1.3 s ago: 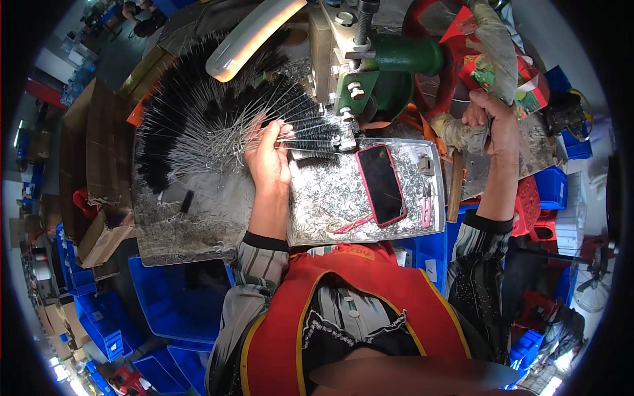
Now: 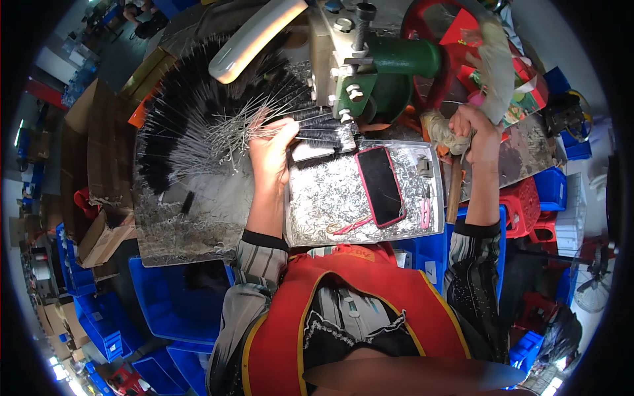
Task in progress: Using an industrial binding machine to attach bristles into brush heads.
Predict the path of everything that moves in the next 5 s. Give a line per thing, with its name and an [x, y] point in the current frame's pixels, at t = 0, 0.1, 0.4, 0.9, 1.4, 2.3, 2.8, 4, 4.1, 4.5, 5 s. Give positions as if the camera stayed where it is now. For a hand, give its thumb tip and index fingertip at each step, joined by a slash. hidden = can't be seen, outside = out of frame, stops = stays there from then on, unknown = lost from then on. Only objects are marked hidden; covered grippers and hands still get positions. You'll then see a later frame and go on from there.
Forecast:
bunch of black wire-stem brushes: [277, 121] [279, 119] [277, 119] [277, 118] [273, 116] [262, 113] [262, 113] [261, 110] stops
left hand: [294, 125]/[272, 110] [290, 125]/[271, 110] [283, 126]/[266, 115] [284, 123]/[270, 112] [274, 126]/[263, 114] [266, 124]/[258, 115] [261, 124]/[252, 117] [272, 115]/[260, 111] stops
right hand: [468, 105]/[471, 126] [469, 101]/[476, 122] [467, 107]/[468, 122] [457, 114]/[455, 125] [469, 107]/[469, 124] [464, 110]/[465, 125] [472, 104]/[474, 119] [470, 102]/[478, 123] [464, 106]/[469, 125] [467, 106]/[466, 120] [458, 114]/[459, 124]

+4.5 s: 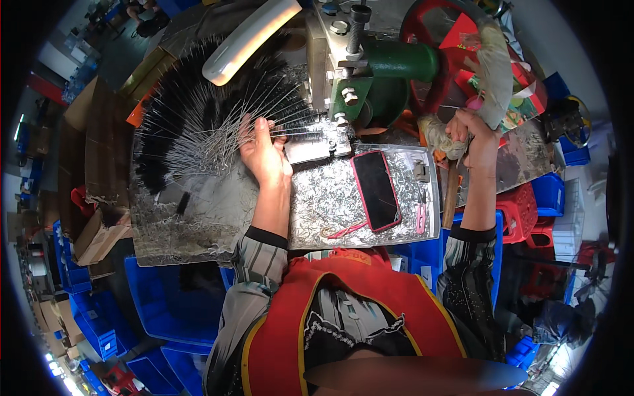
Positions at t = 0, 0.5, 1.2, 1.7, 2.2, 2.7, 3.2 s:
bunch of black wire-stem brushes: [254, 113] [255, 111] [262, 106] [258, 105] [241, 114] [239, 115] [244, 136]
left hand: [263, 120]/[252, 114] [264, 117]/[254, 113] [284, 112]/[277, 106] [282, 108]/[277, 103] [258, 117]/[260, 114] [256, 118]/[258, 115] [250, 147]/[255, 147]
right hand: [465, 111]/[464, 125] [456, 118]/[457, 129] [464, 115]/[462, 127] [448, 121]/[447, 132] [466, 112]/[466, 128] [471, 105]/[475, 121] [446, 121]/[443, 125]

